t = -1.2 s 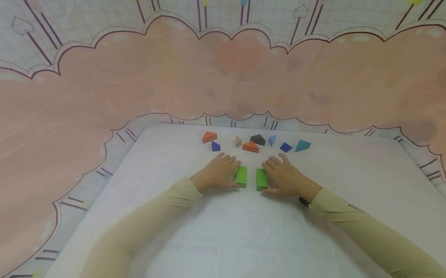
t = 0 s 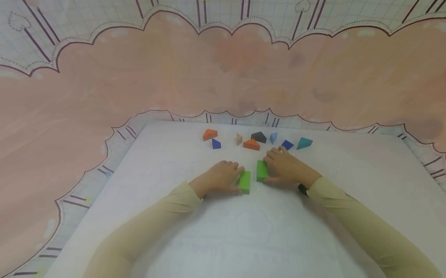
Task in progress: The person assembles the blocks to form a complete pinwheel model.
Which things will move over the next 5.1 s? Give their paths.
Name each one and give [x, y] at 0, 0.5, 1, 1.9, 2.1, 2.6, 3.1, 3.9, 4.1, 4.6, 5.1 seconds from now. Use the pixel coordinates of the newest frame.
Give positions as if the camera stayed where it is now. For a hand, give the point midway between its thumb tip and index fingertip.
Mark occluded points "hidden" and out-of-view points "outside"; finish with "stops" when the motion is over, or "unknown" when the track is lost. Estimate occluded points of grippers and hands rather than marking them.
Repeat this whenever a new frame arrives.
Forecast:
green rectangular block: [245, 182] [249, 185] [255, 184] [252, 186] [253, 186] [252, 185] [253, 185] [253, 191] stops
green rectangular block: [262, 171] [259, 166] [258, 165] [253, 166] [253, 166] [252, 166] [252, 166] [253, 171] stops
left hand: [239, 180] [243, 184] [247, 183] [243, 187] [245, 186] [243, 185] [243, 185] [244, 189] [246, 186] [248, 189] [247, 190]
right hand: [259, 171] [256, 166] [255, 167] [252, 167] [252, 167] [251, 167] [251, 168] [252, 173] [252, 173] [253, 172] [269, 155]

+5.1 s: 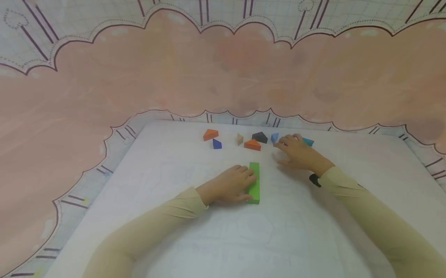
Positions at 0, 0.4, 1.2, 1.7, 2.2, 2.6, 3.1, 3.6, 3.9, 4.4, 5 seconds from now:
dark blue triangular block: [287, 146] [286, 146] [283, 153] [279, 158] [279, 154] [274, 155] [261, 159] [259, 158] [257, 158] stops
right hand: [271, 155] [282, 145] [279, 151] [276, 157] [274, 151] [269, 153] [255, 157] [255, 157] [253, 156] stops

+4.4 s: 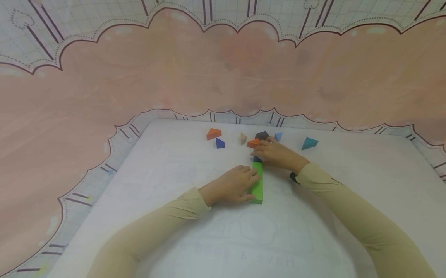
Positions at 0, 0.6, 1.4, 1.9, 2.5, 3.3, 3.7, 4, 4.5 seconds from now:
teal triangular block: [309, 143] [309, 143] [309, 143] [309, 143] [308, 144] [300, 147] [295, 150] [293, 152] [290, 156]
right hand: [252, 159] [254, 156] [253, 157] [266, 149] [303, 144] [299, 146] [291, 149] [287, 152] [283, 158]

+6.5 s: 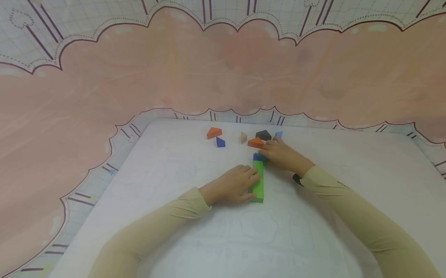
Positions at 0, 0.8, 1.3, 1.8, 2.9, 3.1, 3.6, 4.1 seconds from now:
right hand: [258, 156] [258, 157] [257, 157] [253, 157] [253, 156] [256, 154] [268, 156] [263, 158]

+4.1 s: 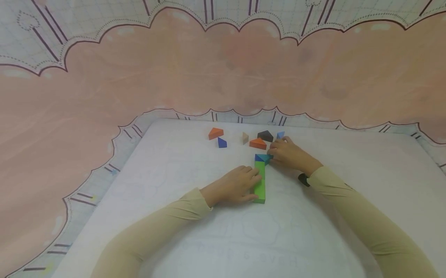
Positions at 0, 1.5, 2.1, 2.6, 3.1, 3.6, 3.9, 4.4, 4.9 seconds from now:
beige triangular block: [245, 138] [245, 138] [244, 138] [244, 139] [251, 143] [261, 149] stops
orange triangular block: [258, 144] [255, 134] hidden hidden hidden [249, 132] stops
right hand: [265, 159] [258, 138] [243, 137] [241, 137] [248, 141] [257, 149] [259, 150] [257, 151] [255, 151]

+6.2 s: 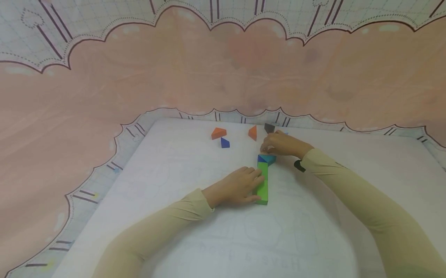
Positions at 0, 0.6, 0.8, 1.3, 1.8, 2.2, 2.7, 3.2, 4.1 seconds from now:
black triangular block: [270, 128] [270, 128] [270, 128] [270, 128] [270, 128] [270, 128] [269, 130] [269, 135] [263, 144]
right hand: [260, 153] [260, 153] [266, 145] [285, 136] [276, 139] [270, 133] [265, 131] [266, 136] [258, 141]

